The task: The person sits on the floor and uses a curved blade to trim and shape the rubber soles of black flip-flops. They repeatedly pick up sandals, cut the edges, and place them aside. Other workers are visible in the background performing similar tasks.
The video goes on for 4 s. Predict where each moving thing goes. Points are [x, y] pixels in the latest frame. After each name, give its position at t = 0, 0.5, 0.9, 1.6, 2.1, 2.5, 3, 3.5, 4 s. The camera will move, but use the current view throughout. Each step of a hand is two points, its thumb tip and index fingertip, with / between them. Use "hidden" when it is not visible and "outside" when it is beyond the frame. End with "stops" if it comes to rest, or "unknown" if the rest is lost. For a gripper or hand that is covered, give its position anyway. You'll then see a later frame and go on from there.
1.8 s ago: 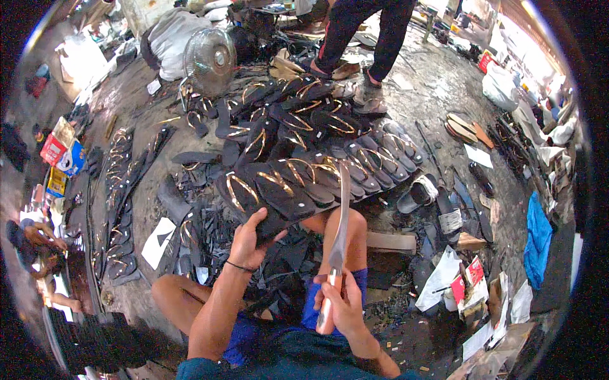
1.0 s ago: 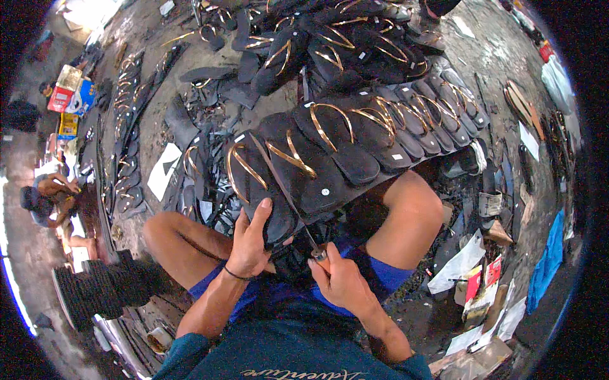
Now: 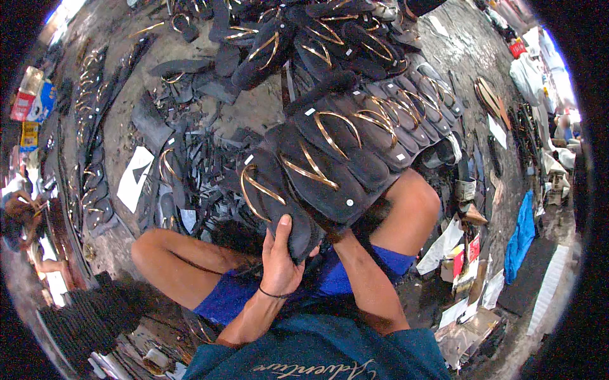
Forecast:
curved knife with orange handle: [292, 130] [293, 83] [246, 155] [229, 293] [227, 184] [241, 286] [213, 283] [240, 281] [260, 327]
black flip-flop with gold straps: [274, 199] [224, 233] [211, 226] [202, 278] [218, 274] [203, 309] [226, 317] [191, 327] [231, 349]
left hand: [283, 214]/[298, 213] [258, 279]/[254, 256] [233, 248]/[248, 249] [205, 300]/[231, 295] [265, 311]/[255, 299] [136, 273]/[151, 256] [181, 286]/[178, 267] [186, 306]/[170, 270] [239, 345]/[228, 324]
right hand: [304, 198]/[304, 184] [267, 136]/[261, 149] [257, 256]/[249, 244] [292, 312]/[279, 293] [242, 243]/[249, 227] [300, 313]/[296, 296] [282, 307]/[275, 293] [310, 303]/[305, 288] [334, 327]/[326, 312]

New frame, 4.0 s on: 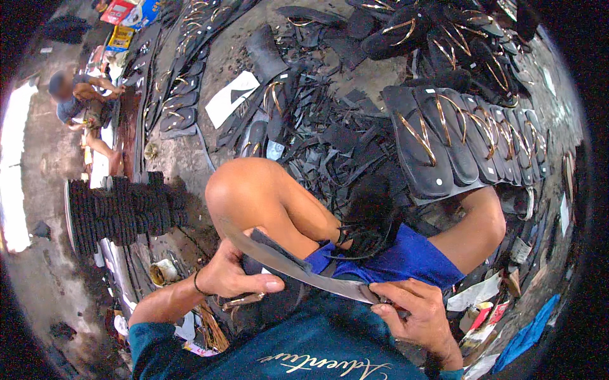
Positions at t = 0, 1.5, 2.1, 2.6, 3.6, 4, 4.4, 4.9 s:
curved knife with orange handle: [306, 276] [326, 236] [346, 163] [290, 258] [297, 250] [292, 243] [262, 245] [364, 247]
black flip-flop with gold straps: [269, 285] [286, 207] [280, 235] [283, 266] [259, 267] [273, 275] [290, 279] [281, 206]
left hand: [282, 285]/[281, 259] [273, 213]/[299, 210] [241, 163]/[260, 156] [253, 194]/[272, 190] [247, 229]/[254, 211] [283, 260]/[287, 235] [315, 284]/[314, 251] [265, 202]/[301, 187]
right hand: [375, 309]/[377, 289] [356, 288]/[364, 270] [354, 249]/[364, 220] [334, 295]/[340, 274] [355, 284]/[364, 262] [367, 287]/[369, 260] [337, 265]/[328, 241] [361, 257]/[364, 215]

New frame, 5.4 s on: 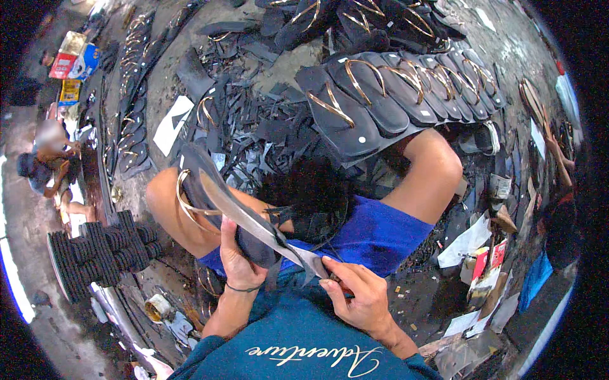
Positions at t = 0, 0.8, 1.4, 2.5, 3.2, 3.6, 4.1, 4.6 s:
curved knife with orange handle: [271, 236] [380, 48] [336, 159] [288, 90] [294, 144] [260, 247] [219, 155] [274, 264]
black flip-flop with gold straps: [225, 207] outside hidden hidden hidden hidden hidden hidden
black flip-flop with gold straps: [335, 112] [335, 112] [281, 107] [292, 148] [197, 229] [225, 257] [226, 253] [224, 278]
left hand: [220, 218]/[245, 208] [331, 124]/[352, 119] [287, 121]/[294, 124] [286, 171]/[295, 165] [142, 196]/[151, 181] [175, 211]/[187, 203] [191, 208]/[191, 184] [214, 256]/[216, 239]
right hand: [323, 284]/[328, 260] [346, 104]/[344, 80] [341, 235]/[351, 216] [294, 142]/[295, 130] [323, 202]/[323, 184] [309, 286]/[305, 268] [254, 191]/[252, 168] [334, 290]/[332, 269]

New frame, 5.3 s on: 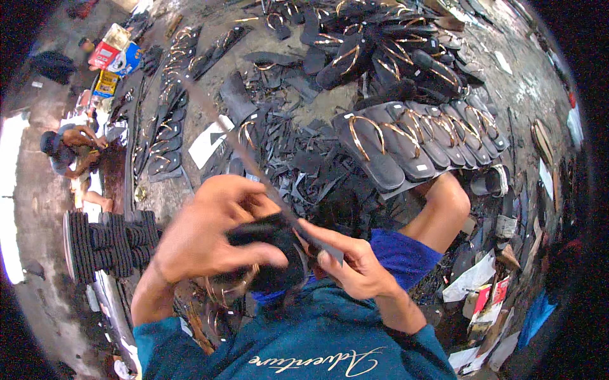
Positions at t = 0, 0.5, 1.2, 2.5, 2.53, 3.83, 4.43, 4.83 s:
curved knife with orange handle: [264, 179] [300, 174] [271, 214] [313, 161] [302, 182] [389, 140] [309, 255] [294, 204]
black flip-flop with gold straps: [262, 258] [259, 192] [255, 236] [247, 255] [243, 256] [239, 141] [258, 227] [260, 223]
left hand: [281, 245]/[259, 199] [262, 201]/[274, 196] [259, 256]/[274, 244] [218, 197]/[224, 188] [214, 198]/[222, 189] [232, 195]/[240, 178] [278, 248]/[283, 234] [288, 258]/[291, 243]
right hand: [317, 257]/[300, 224] [334, 252]/[335, 223] [300, 246]/[298, 235] [338, 221]/[344, 202] [335, 236]/[339, 217] [398, 208]/[393, 192] [349, 295]/[355, 278] [311, 257]/[313, 249]

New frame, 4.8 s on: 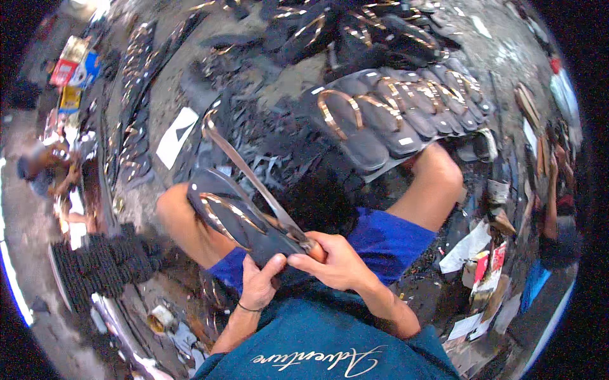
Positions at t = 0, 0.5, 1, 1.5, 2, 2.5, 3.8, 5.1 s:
curved knife with orange handle: [267, 197] [408, 147] [347, 180] [345, 193] [319, 148] [297, 113] [242, 229] [229, 222]
black flip-flop with gold straps: [238, 218] [309, 89] [364, 7] stops
black flip-flop with gold straps: [347, 128] [344, 119] [298, 120] [310, 144] [315, 147] [283, 161] [225, 226] [234, 267]
rubber sheet of joined flip-flops: [402, 112] [425, 105] [404, 106] [404, 115] stops
left hand: [271, 256]/[271, 238] [360, 136]/[365, 138] [307, 128]/[316, 137] [320, 153]/[329, 158] [320, 156]/[333, 161] [288, 186]/[298, 184] [225, 239]/[252, 245] [199, 225]/[198, 209]
right hand: [294, 253]/[297, 243] [377, 198]/[386, 174] [351, 239]/[357, 225] [337, 203]/[346, 201] [321, 187]/[323, 165] [296, 120]/[298, 122] [294, 255]/[287, 234] [282, 254]/[279, 234]

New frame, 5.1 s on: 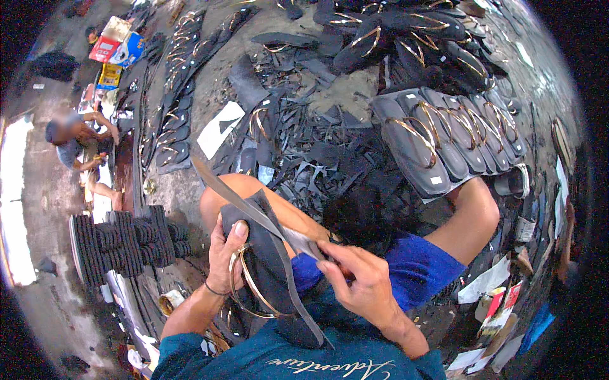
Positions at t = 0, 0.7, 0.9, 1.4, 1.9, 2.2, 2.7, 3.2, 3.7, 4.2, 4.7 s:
curved knife with orange handle: [273, 226] [304, 282] [300, 284] [285, 287] [331, 250] [325, 170] [334, 250] [297, 235] [263, 181] [299, 193] [301, 263]
black flip-flop with gold straps: [269, 271] [248, 286] [251, 292] [273, 298] [274, 258] [273, 225] [279, 217] [268, 234] [266, 233] [291, 244] [261, 283]
left hand: [241, 225]/[241, 207] [245, 272]/[246, 234] [251, 287]/[254, 261] [286, 316]/[282, 288] [266, 316]/[273, 271] [253, 229]/[285, 211] [278, 222]/[297, 216] [264, 243]/[284, 235] [259, 249]/[278, 244] [260, 201]/[264, 190] [234, 232]/[248, 222]
right hand: [322, 266]/[323, 246] [350, 305]/[353, 287] [361, 304]/[363, 286] [365, 310]/[360, 290] [344, 272]/[327, 238] [357, 262]/[352, 229] [367, 293]/[376, 278] [333, 272]/[337, 257] [295, 210]/[300, 196] [311, 218]/[314, 192] [343, 293]/[348, 277]

